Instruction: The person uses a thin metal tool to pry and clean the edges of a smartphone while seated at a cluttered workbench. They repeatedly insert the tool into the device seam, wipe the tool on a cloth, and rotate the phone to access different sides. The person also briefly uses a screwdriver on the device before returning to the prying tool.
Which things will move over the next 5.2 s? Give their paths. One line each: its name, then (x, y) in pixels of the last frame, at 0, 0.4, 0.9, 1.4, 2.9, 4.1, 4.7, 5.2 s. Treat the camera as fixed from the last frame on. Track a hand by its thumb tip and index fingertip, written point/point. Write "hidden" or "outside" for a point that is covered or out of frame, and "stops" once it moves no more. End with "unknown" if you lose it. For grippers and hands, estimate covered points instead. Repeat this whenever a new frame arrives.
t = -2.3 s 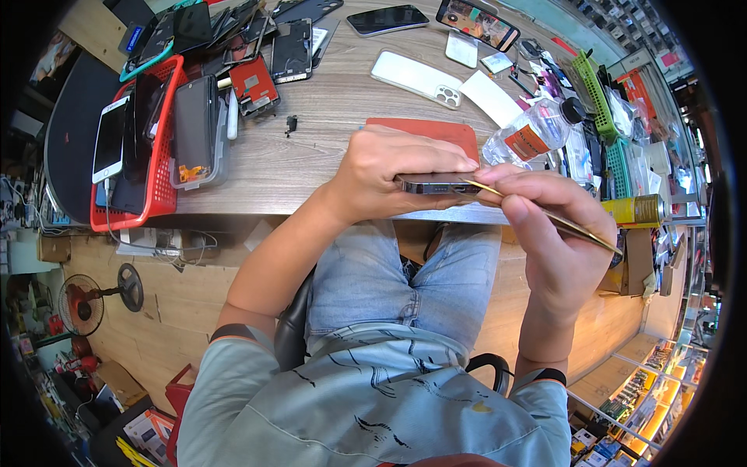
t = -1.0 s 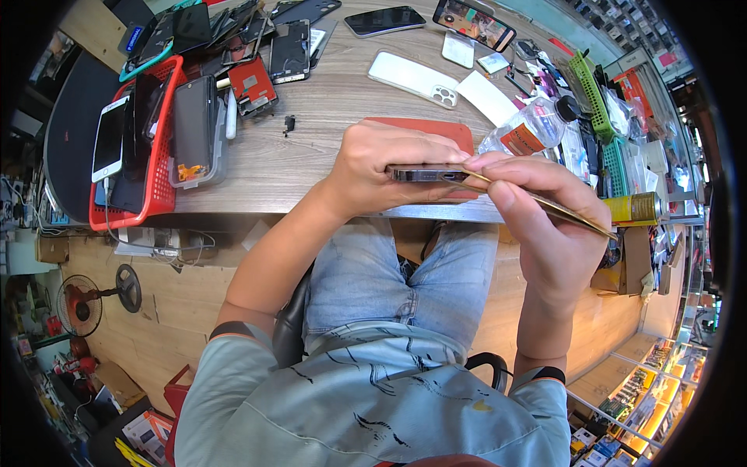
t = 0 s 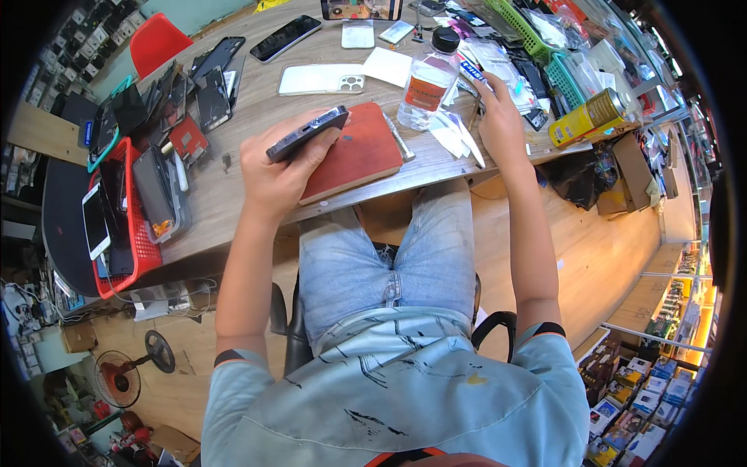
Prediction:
dark smartphone with metal frame: (307, 134) (313, 116) (354, 117) (364, 115) (342, 125) (341, 154) (334, 150) (333, 150)
white toothbrush: (470, 144) (454, 118) (501, 81) (461, 122) (383, 118) (495, 73) hidden hidden
left hand: (336, 136)/(334, 114) (335, 124)/(342, 91) (365, 129)/(364, 86) (360, 131)/(360, 89) (344, 140)/(349, 96) (340, 159)/(354, 119) (328, 161)/(347, 115) (329, 163)/(348, 115)
right hand: (487, 104)/(480, 85) (456, 123)/(464, 119) (501, 77)/(505, 71) (467, 146)/(469, 105) (410, 157)/(414, 121) (496, 95)/(496, 70) (477, 95)/(486, 79) (478, 98)/(483, 84)

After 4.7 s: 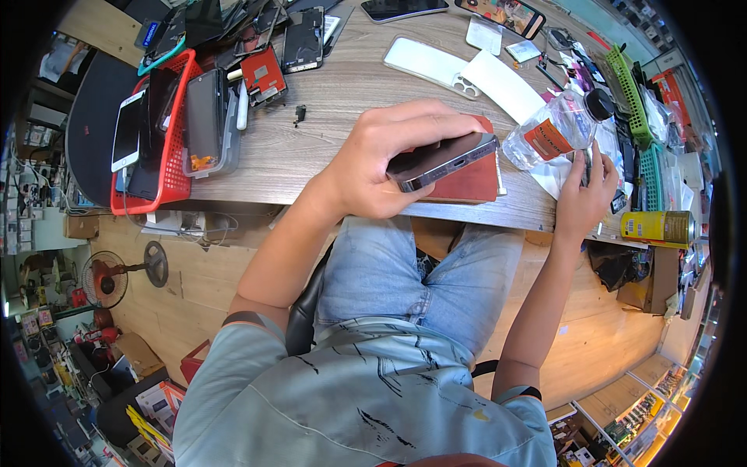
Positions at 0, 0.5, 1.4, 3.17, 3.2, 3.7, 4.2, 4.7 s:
dark smartphone with metal frame: (444, 161) (442, 160) (438, 153) (435, 159) (436, 159) (417, 155) (422, 166) (426, 181)
left hand: (431, 170)/(473, 130) (431, 172)/(474, 130) (442, 167)/(471, 125) (439, 172)/(466, 130) (440, 172)/(466, 130) (434, 167)/(468, 133) (453, 184)/(461, 138) (446, 186)/(470, 150)
right hand: (580, 155)/(593, 143) (580, 158)/(589, 147) (579, 157)/(586, 149) (577, 159)/(585, 153) (577, 160)/(585, 153) (580, 156)/(584, 155) (607, 173)/(610, 171) (591, 185)/(594, 183)

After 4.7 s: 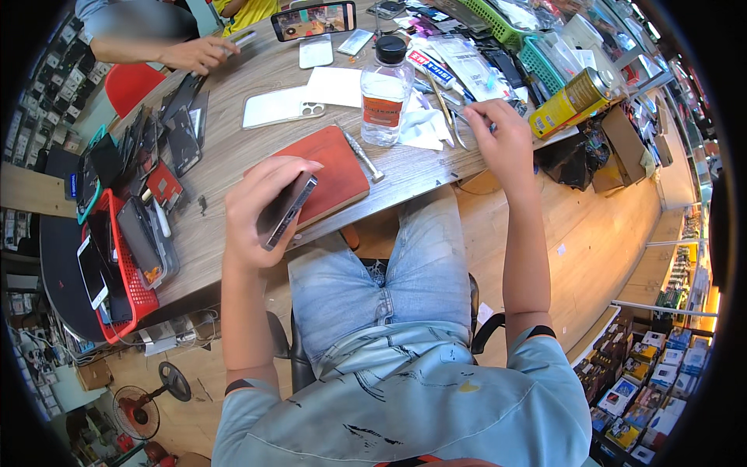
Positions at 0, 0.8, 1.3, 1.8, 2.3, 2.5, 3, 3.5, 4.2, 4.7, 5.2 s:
dark smartphone with metal frame: (287, 210) (326, 191) (333, 198) stops
silver precision screwdriver: (362, 154) (404, 160) (408, 235) (401, 231) stops
left hand: (304, 205)/(312, 165) (323, 199)/(325, 151) (331, 198)/(333, 158) (329, 197)/(333, 158) (335, 196)/(336, 159) stops
right hand: (468, 117)/(471, 113) (420, 175)/(414, 158) (421, 247)/(420, 224) (414, 244)/(412, 222) (420, 234)/(416, 216) (421, 234)/(417, 217) (420, 234)/(415, 217) (417, 236)/(414, 218) stops

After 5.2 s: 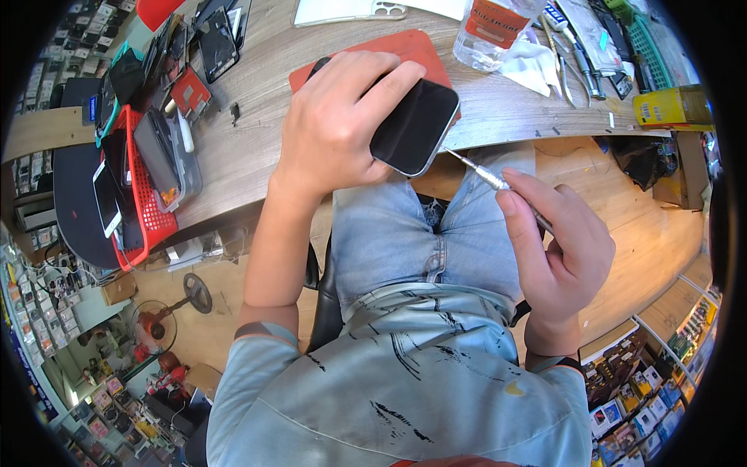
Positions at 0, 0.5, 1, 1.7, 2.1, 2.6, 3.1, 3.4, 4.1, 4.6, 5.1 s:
dark smartphone with metal frame: (411, 124) (296, 90) (312, 74) (347, 87) (349, 88) (359, 82) (362, 90) (364, 93) (365, 91) (367, 86) (369, 83)
thin gold pry tool: (550, 41) hidden hidden (559, 10) (557, 16) (551, 32) (542, 41) (497, 40) (564, 11) (580, 37) (575, 32)
silver precision screwdriver: (500, 184) (553, 43) hidden hidden hidden hidden hidden hidden hidden hidden hidden
clear plastic bottle with orange label and black cap: (495, 28) (495, 28) (495, 28) (495, 28) (495, 28) outside outside outside hidden hidden hidden
left hand: (410, 121)/(421, 70) (334, 77)/(344, 31) (349, 73)/(377, 39) (378, 90)/(399, 59) (383, 94)/(403, 63) (390, 99)/(400, 58) (397, 97)/(396, 80) (403, 101)/(402, 82) (400, 101)/(404, 66) stops
right hand: (507, 197)/(513, 173) (561, 63)/(554, 38) (541, 27)/(554, 34) (564, 22)/(564, 15) (560, 4)/outside (507, 32)/outside (573, 34)/outside (580, 12)/outside unknown

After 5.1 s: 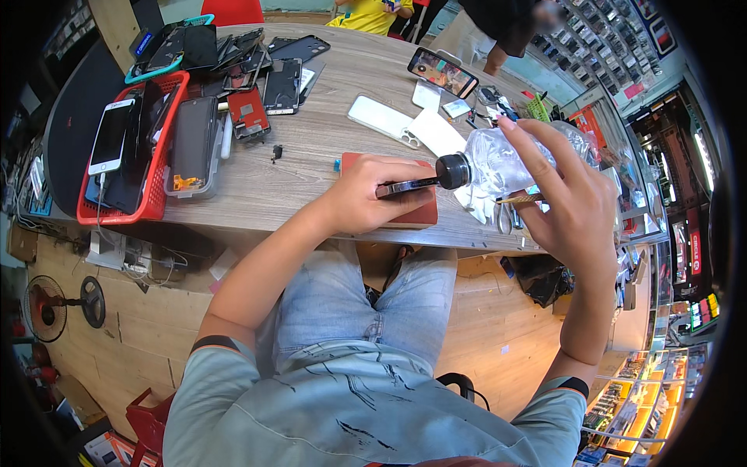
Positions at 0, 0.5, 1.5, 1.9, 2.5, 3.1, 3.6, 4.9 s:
dark smartphone with metal frame: (409, 186) (414, 184) (385, 181) (385, 180) (387, 178) (383, 179) (386, 182) (405, 192)
thin gold pry tool: (522, 198) (523, 181) (475, 173) (491, 174) (567, 231) (591, 242) (522, 197) (498, 203)
clear plastic bottle with orange label and black cap: (508, 161) (508, 149) (477, 164) (487, 166) stops
left hand: (425, 202)/(432, 182) (427, 199)/(441, 178) (408, 193)/(420, 182) (407, 190)/(419, 181) (407, 191)/(421, 181) (403, 190)/(419, 180) (406, 192)/(419, 182) (411, 207)/(430, 187)
right hand: (531, 192)/(503, 125) (510, 182)/(519, 127) (460, 167)/(484, 153) (485, 165)/(508, 158) (573, 227)/(563, 208) (588, 236)/(580, 191) (535, 188)/(492, 160) (480, 195)/(478, 178)

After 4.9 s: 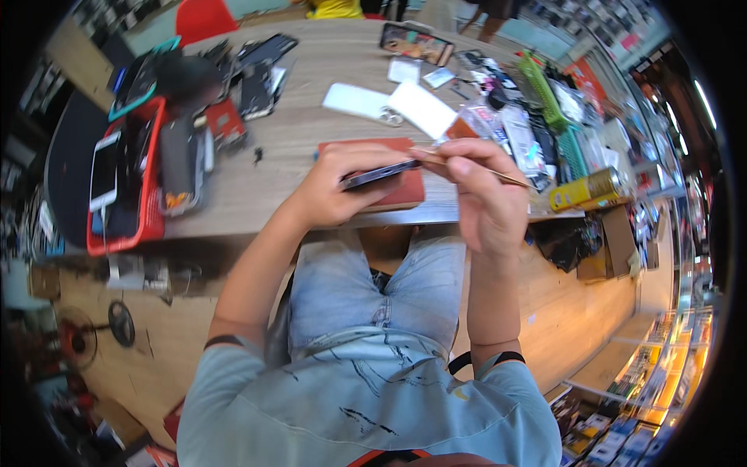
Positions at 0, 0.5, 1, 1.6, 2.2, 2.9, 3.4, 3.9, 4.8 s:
dark smartphone with metal frame: (379, 174) (383, 185) (388, 186) (384, 190) (385, 191) (344, 192) (348, 191) (351, 194) (342, 195)
thin gold pry tool: (473, 170) (475, 181) (485, 177) (473, 178) (478, 179) (459, 169) (456, 172) (466, 180) (450, 178)
left hand: (389, 189)/(405, 164) (398, 201)/(412, 169) (392, 200)/(411, 173) (394, 203)/(416, 171) (393, 206)/(412, 173) (369, 195)/(387, 172) (372, 191)/(389, 175) stops
right hand: (451, 166)/(447, 147) (459, 179)/(445, 165) (460, 188)/(458, 154) (446, 179)/(449, 163) (442, 182)/(443, 166) (419, 176)/(413, 166) (421, 179)/(415, 168) (425, 184)/(420, 173) (415, 182)/(412, 172)

